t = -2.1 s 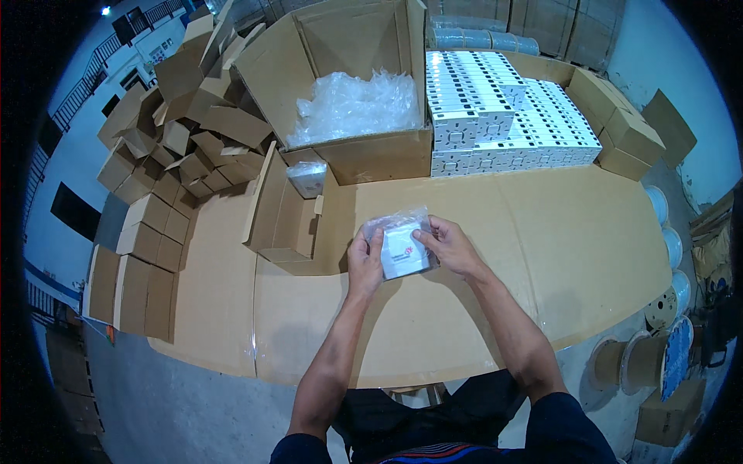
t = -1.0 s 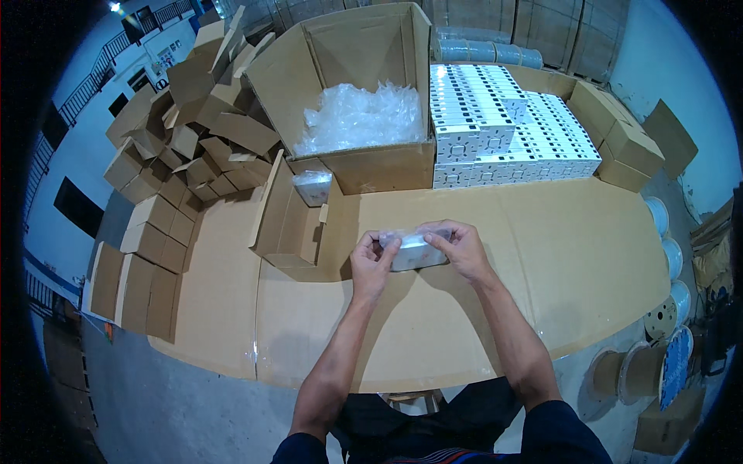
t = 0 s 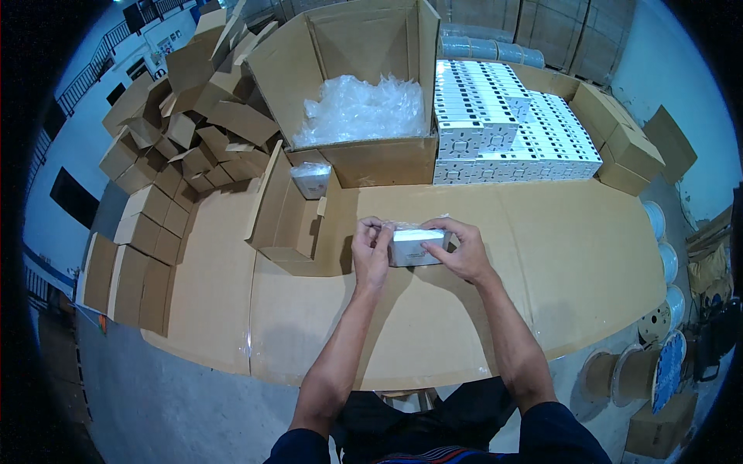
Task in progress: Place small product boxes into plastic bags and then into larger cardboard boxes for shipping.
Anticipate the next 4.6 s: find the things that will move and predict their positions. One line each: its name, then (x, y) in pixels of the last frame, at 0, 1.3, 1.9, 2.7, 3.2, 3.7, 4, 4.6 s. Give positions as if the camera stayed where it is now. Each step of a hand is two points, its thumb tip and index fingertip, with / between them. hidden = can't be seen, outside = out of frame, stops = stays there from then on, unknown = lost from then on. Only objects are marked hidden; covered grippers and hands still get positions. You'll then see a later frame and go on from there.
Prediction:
white product box in clear plastic bag: (416, 246) (434, 198) (310, 182) (308, 190) (321, 179) stops
left hand: (391, 224)/(389, 224) (377, 299)/(359, 261) (372, 307)/(353, 270) (367, 297)/(349, 261) (405, 277)/(389, 239) (449, 258)/(433, 218) (454, 262)/(437, 222) (456, 263)/(439, 221)
right hand: (428, 245)/(426, 231) (428, 210)/(423, 200) (304, 180)/(299, 170) (296, 186)/(296, 182) (361, 166)/(359, 128) (550, 70)/(551, 52) (552, 96)/(549, 77) (557, 100)/(553, 87)

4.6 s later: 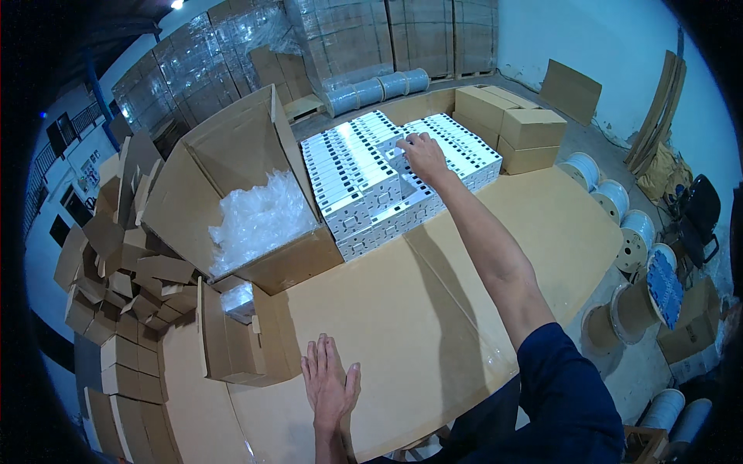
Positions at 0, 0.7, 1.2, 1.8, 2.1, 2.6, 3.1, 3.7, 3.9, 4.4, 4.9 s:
small white product box: (397, 148) (362, 277) (322, 335) (325, 319) (327, 322) (332, 318) stops
clear plastic bag: hidden hidden hidden hidden hidden hidden hidden hidden (230, 212) (204, 212) (276, 358)
left hand: (356, 369)/(328, 340) (321, 349)/(311, 334) (292, 343)/(299, 339) (305, 343)/(293, 329) (305, 346)/(294, 334) (302, 352)/(290, 337) (240, 300)/(236, 294) (228, 222)/(218, 212) (236, 226)/(220, 220) (194, 202)/(186, 204) (260, 345)/(259, 353)
right hand: (407, 156)/(398, 145) (372, 283)/(362, 267) (321, 346)/(309, 335) (331, 331)/(334, 318) (330, 334)/(330, 314) (340, 348)/(332, 330) (336, 353)/(329, 334) (345, 332)/(339, 312) (352, 328)/(346, 308) (352, 342)/(346, 322) (355, 358)/(355, 350)

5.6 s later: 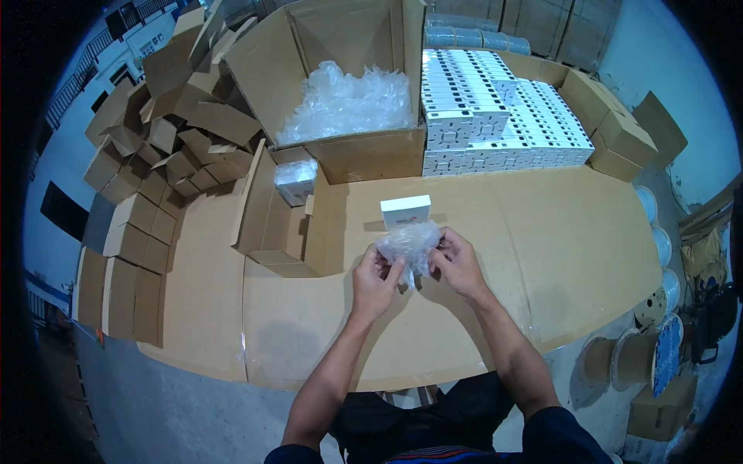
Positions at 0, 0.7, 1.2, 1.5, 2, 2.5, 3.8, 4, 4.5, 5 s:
small white product box: (405, 212) (405, 212) (405, 212) (405, 212) (405, 212) (405, 212) (407, 207) (427, 191) (420, 188) (420, 202)
clear plastic bag: (409, 247) (407, 244) (407, 258) (412, 258) (412, 264) (400, 260) (409, 244) stops
left hand: (404, 258)/(393, 248) (378, 242)/(380, 238) (386, 244)/(392, 246) (380, 243)/(388, 246) (391, 248)/(395, 249) (413, 272)/(394, 245) (413, 265)/(402, 249) stops
right hand: (424, 252)/(421, 239) (429, 249)/(427, 242) (409, 258)/(410, 251) (439, 231)/(432, 231) (427, 248)/(427, 232) (416, 251)/(412, 238) (433, 213)/(427, 190) (451, 200)/(457, 180) (453, 201)/(458, 194) (454, 205)/(461, 195)

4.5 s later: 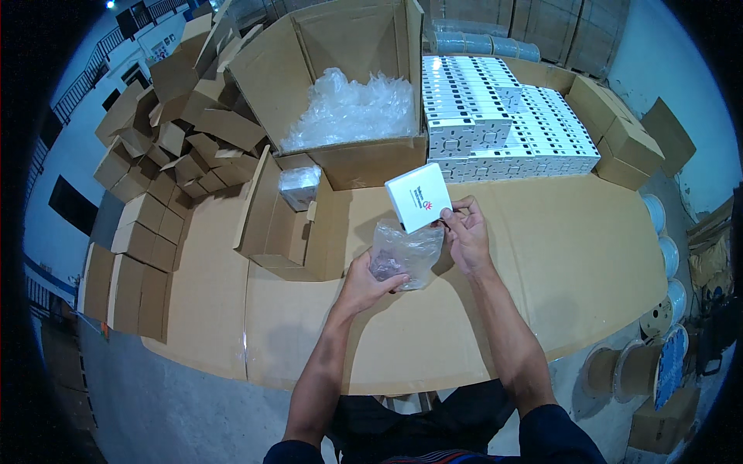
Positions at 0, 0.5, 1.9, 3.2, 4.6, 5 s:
small white product box: (419, 197) (418, 211) (408, 230) (404, 229) (404, 241) (403, 240)
clear plastic bag: (406, 255) (403, 255) (400, 260) (405, 243) (402, 239) (402, 237)
left hand: (406, 277)/(397, 255) (403, 277)/(393, 257) (403, 282)/(391, 251) (372, 222)/(376, 206) (391, 231)/(388, 226) (386, 225)/(382, 230)
right hand: (445, 212)/(452, 204) (446, 216)/(454, 205) (433, 227)/(440, 215) (420, 230)/(413, 225) (421, 228)/(416, 223) (421, 222)/(425, 211)

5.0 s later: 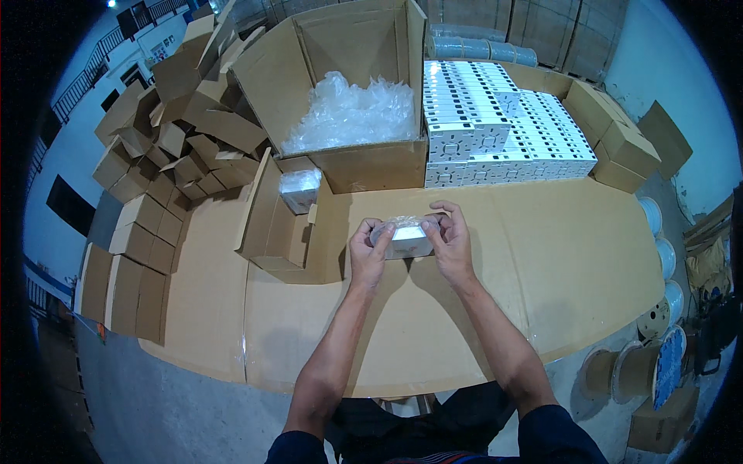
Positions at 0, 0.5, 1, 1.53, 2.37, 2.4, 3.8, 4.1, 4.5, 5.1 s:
small white product box: (407, 240) (408, 242) (407, 244) (407, 247) (307, 185) (305, 188) (301, 194) stops
clear plastic bag: (407, 237) (408, 240) (407, 244) (407, 247) (308, 184) (306, 187) (301, 192) stops
left hand: (391, 225)/(386, 231) (382, 222)/(381, 228) (387, 245)/(377, 230) (379, 267)/(370, 242) (341, 332)/(320, 298) (341, 331)/(320, 297) (382, 295)/(364, 260) (410, 277)/(393, 242) (437, 258)/(424, 226) (437, 265)/(423, 230)
right hand: (425, 222)/(429, 212) (420, 232)/(414, 226) (414, 241)/(411, 232) (400, 261)/(395, 245) (286, 208)/(283, 200) (285, 208)/(281, 199) (353, 183)/(348, 165) (507, 98)/(501, 90) (543, 79)/(539, 67) (545, 95)/(542, 84)

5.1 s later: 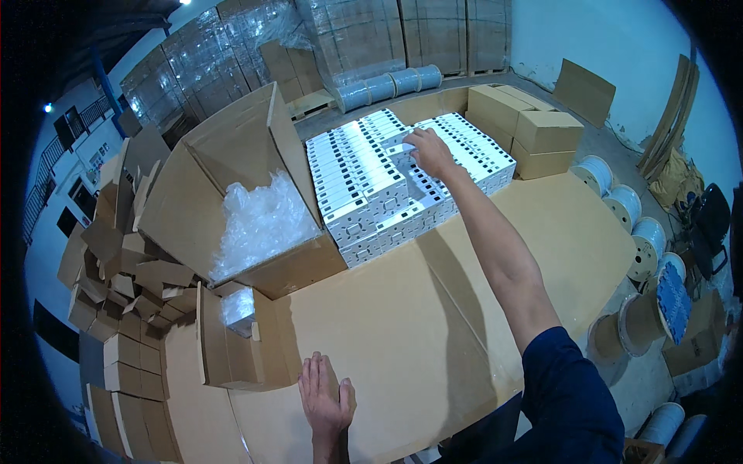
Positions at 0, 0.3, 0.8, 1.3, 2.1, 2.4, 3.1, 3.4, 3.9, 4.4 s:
small white product box: (403, 148) (431, 179) (363, 308) (330, 354) (334, 328) stops
clear plastic bag: hidden hidden hidden hidden hidden hidden hidden hidden (217, 221) (199, 203)
left hand: (345, 385)/(322, 360) (337, 398)/(314, 374) (313, 410)/(291, 390) (291, 385)/(290, 370) (308, 362)/(297, 348) (307, 363)/(296, 349) (214, 268)/(206, 258) (224, 220)/(207, 213) (213, 240)/(219, 222) (187, 196)/(189, 184)
right hand: (413, 154)/(406, 143) (439, 189)/(434, 174) (355, 340)/(346, 329) (319, 381)/(306, 371) (339, 349)/(339, 340) (337, 352)/(337, 337) (334, 360)/(332, 336) (343, 361)/(340, 330) (346, 350)/(347, 325) (347, 351)/(348, 325)

